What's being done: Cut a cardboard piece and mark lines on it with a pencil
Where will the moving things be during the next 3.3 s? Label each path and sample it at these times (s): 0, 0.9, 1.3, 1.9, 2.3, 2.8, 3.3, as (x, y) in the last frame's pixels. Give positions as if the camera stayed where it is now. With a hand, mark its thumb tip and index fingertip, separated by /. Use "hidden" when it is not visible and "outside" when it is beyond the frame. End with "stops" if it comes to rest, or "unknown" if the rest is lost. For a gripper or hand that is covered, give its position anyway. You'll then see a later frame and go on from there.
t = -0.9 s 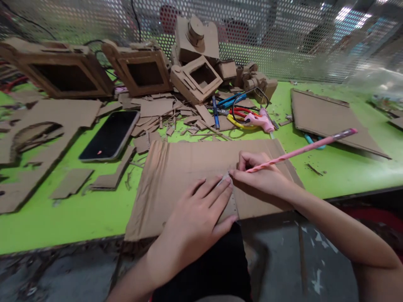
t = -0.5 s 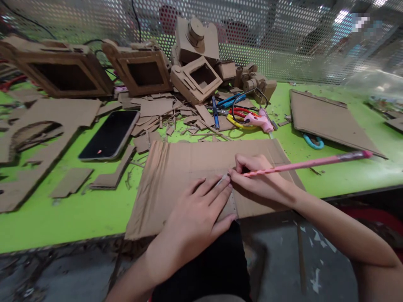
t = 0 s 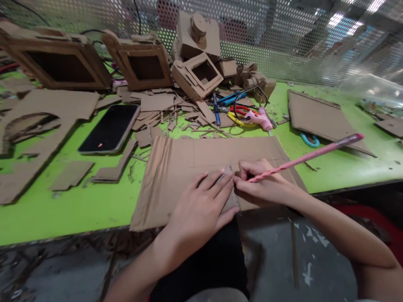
pink pencil: (302, 159) (291, 163) (271, 136) (292, 143) (273, 128) (285, 135) (275, 130)
clear plastic set square: (230, 195) (228, 192) (202, 201) (166, 186) stops
left hand: (238, 206)/(235, 181) (237, 205)/(235, 181) (205, 211)/(204, 184) (205, 207)/(210, 187) (223, 203)/(227, 184) stops
right hand: (237, 181)/(246, 184) (237, 192)/(249, 193) (252, 161)/(259, 146) (258, 144)/(259, 167) (226, 159)/(237, 171) (226, 166)/(236, 177) (226, 162)/(240, 174)

